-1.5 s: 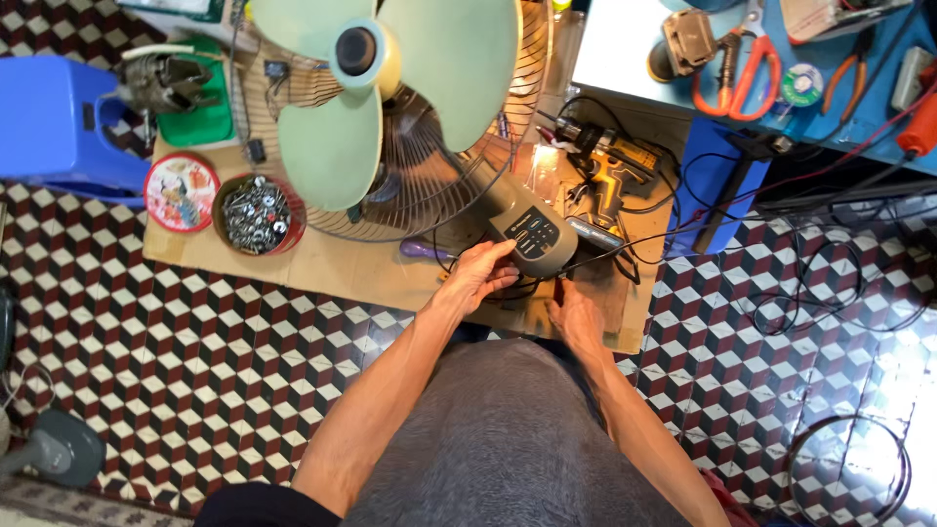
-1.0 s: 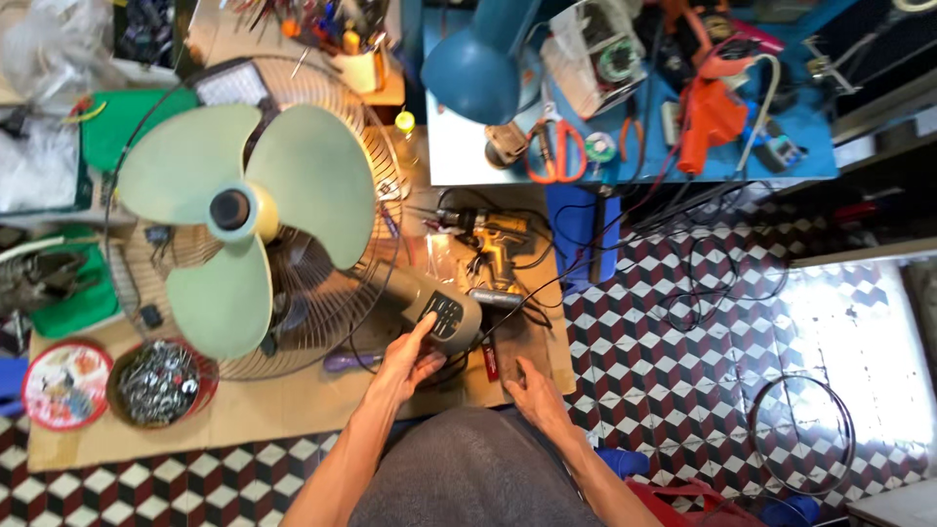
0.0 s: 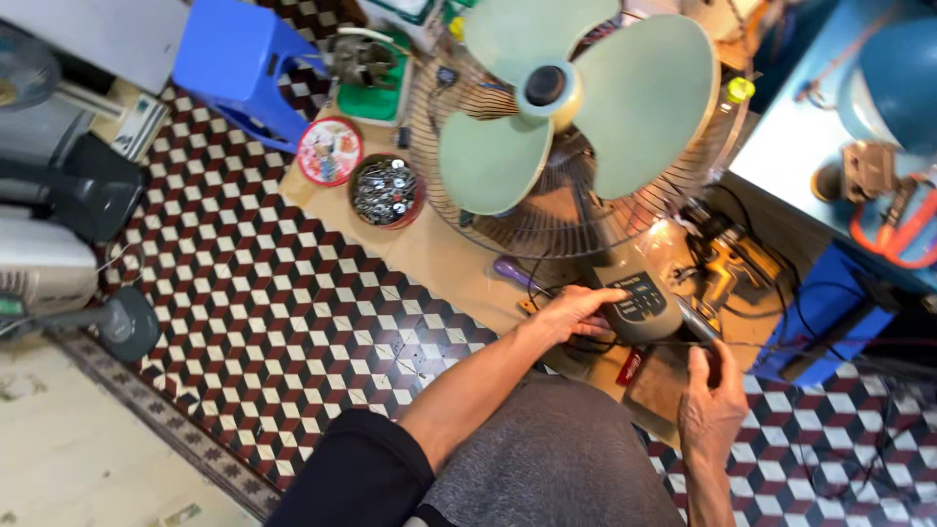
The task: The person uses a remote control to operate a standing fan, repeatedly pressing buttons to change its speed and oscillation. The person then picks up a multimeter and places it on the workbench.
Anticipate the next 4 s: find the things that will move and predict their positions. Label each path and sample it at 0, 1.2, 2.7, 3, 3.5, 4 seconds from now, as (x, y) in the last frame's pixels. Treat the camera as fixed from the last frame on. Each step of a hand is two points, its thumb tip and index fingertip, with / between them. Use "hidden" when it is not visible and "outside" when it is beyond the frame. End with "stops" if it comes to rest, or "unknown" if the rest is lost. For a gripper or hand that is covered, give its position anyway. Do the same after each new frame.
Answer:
beige remote control: hidden hidden outside (775, 341) (674, 357) (607, 346)
left hand: (620, 293)/(616, 305) (572, 301)/(566, 313) (507, 282)/(494, 266) (722, 336)/(710, 305) (682, 334)/(686, 343) (607, 328)/(604, 324)
right hand: (693, 351)/(709, 339) (614, 335)/(665, 308) outside (760, 369)/(772, 375) (763, 418)/(754, 415) (720, 470)/(700, 465)

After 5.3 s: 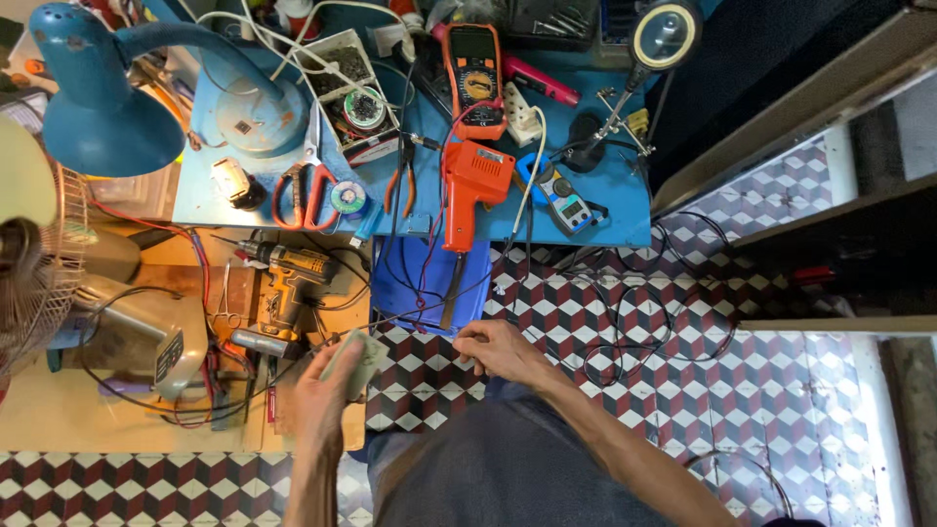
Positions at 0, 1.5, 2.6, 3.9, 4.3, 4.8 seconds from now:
left hand: (353, 348)/(358, 349) (371, 340)/(376, 335) (360, 347)/(352, 346) (365, 348)/(353, 345) (364, 350)/(355, 349) (363, 353)/(356, 352)
right hand: (456, 342)/(455, 346) (401, 357)/(390, 346) (418, 335)/(410, 336) stops

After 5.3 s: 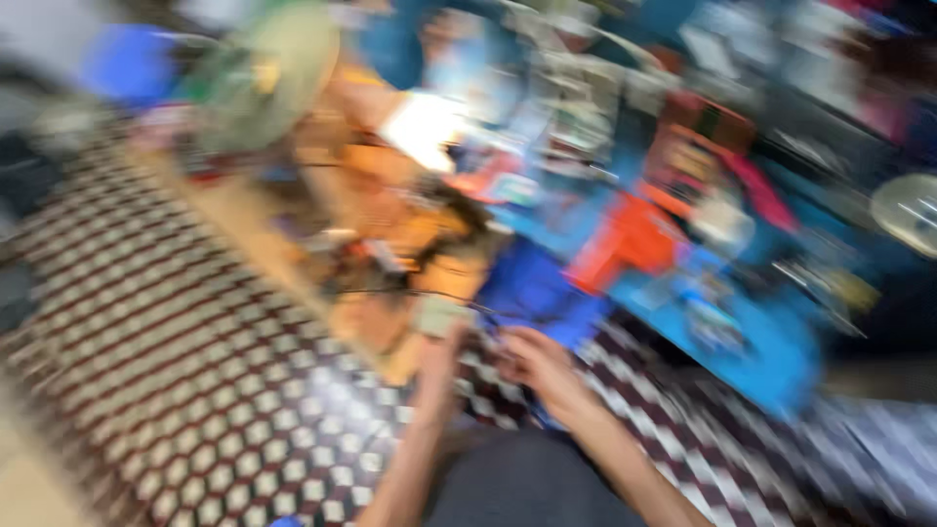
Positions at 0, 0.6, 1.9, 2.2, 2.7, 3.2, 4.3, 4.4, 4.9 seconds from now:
beige remote control: (444, 318) (425, 315) (353, 269) (342, 264) (336, 265) (304, 258) (390, 285) (386, 282) (372, 293)
left hand: (460, 320)/(461, 318) (441, 317)/(438, 318) outside outside (209, 2)/outside (191, 45)/(212, 24) (389, 281)/(398, 277) (387, 275)/(394, 269) (381, 291)/(383, 278)
right hand: (512, 338)/(500, 332) (486, 318)/(476, 322) (361, 250)/(358, 253) (347, 244)/(347, 246) (339, 246)/(345, 246) (310, 246)/(311, 247) (433, 286)/(430, 278) (440, 290)/(433, 285) (430, 300)/(419, 301)

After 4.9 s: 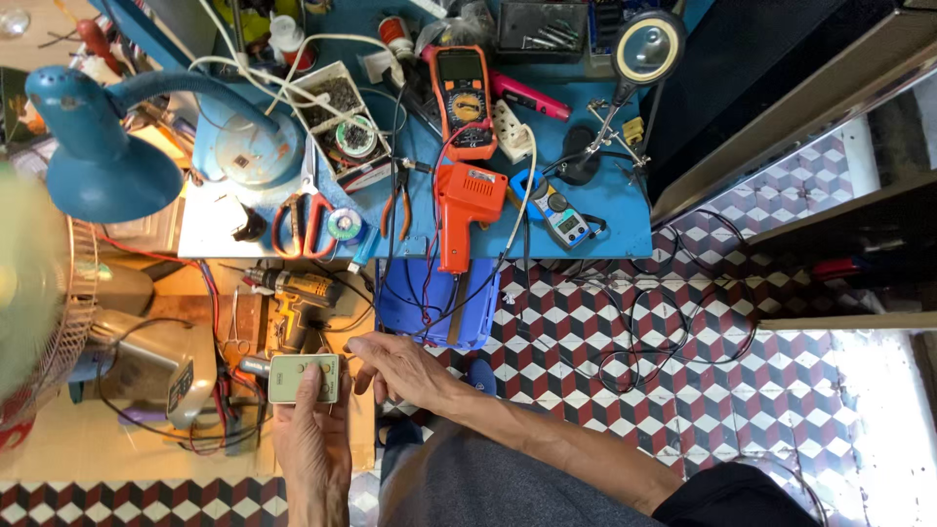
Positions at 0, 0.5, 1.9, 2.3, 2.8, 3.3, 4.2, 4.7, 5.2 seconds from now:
beige remote control: (303, 379) (299, 396) (320, 394) (317, 399) (322, 395) (324, 396) (320, 396) (327, 393) (327, 403)
left hand: (310, 371)/(303, 359) (304, 389)/(294, 377) (324, 388)/(317, 377) (321, 391)/(316, 382) (324, 389)/(322, 380) (326, 390)/(325, 381) (322, 389)/(323, 381) (329, 387)/(330, 379) (322, 398)/(327, 391)
right hand: (360, 344)/(352, 352) (368, 345)/(353, 367) (369, 349)/(361, 377) (363, 354)/(366, 385) (366, 351)/(370, 382) (368, 352)/(363, 377) (363, 351)/(360, 381) (369, 350)/(364, 378) (371, 363)/(363, 390)

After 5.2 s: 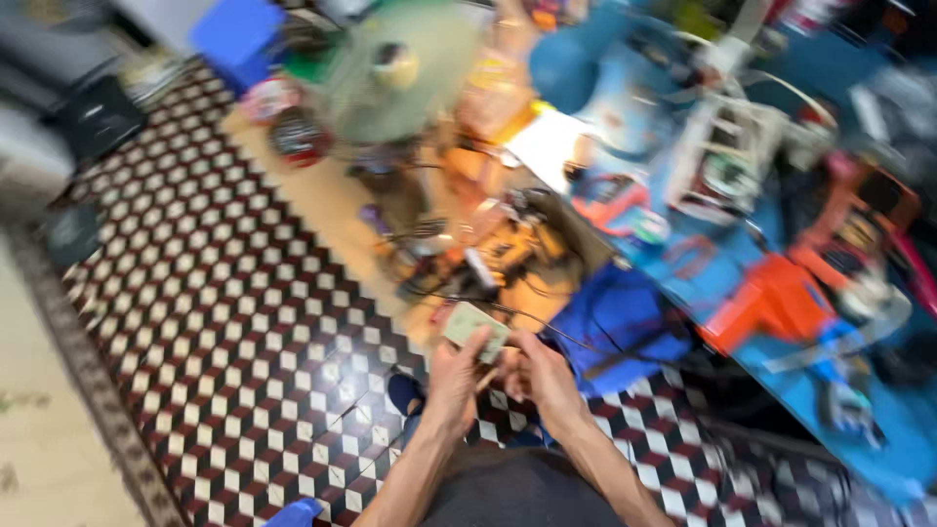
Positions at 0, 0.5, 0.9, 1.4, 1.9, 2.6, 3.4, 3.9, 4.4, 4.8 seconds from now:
beige remote control: (476, 331) (293, 323) (250, 267) (282, 19) outside outside (383, 105) (391, 104) (390, 108) (391, 120)
left hand: (480, 326)/(481, 322) (296, 319)/(305, 313) (252, 264)/(263, 256) (289, 21)/(288, 11) outside outside (386, 108)/(395, 99) (392, 112)/(400, 101) (390, 114)/(401, 108) (387, 107)/(402, 122)
right hand: (527, 335)/(498, 344) (404, 57)/(432, 9) (349, 33)/(385, 1) (445, 202)/(463, 197) (388, 229)/(415, 231) (382, 216)/(411, 222) (406, 228)/(426, 232) stops

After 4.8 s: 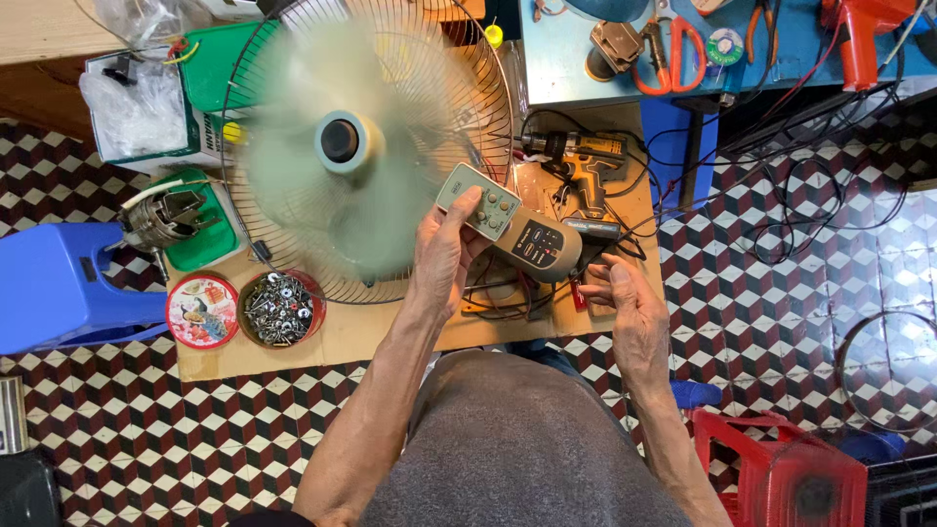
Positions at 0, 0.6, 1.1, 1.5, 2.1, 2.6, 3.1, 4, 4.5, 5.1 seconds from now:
beige remote control: (477, 202) (481, 204) (483, 212) (492, 216) (502, 218) (604, 234) (687, 268) (753, 210) (775, 219) (778, 216)
left hand: (470, 195)/(480, 193) (490, 217)/(485, 195) (498, 231)/(484, 198) (505, 236)/(487, 198) (514, 233)/(501, 197) (622, 256)/(601, 223) (710, 281)/(687, 262) (778, 216)/(752, 200) (800, 215)/(772, 208) (803, 213)/(772, 208)
right hand: (622, 271)/(602, 257) (623, 273)/(600, 262) (627, 269)/(604, 256) (623, 273)/(601, 261) (630, 304)/(610, 290) (736, 277)/(691, 267) (815, 264)/(756, 256) (841, 181)/(777, 185) (839, 182)/(773, 199) (837, 179)/(775, 197)

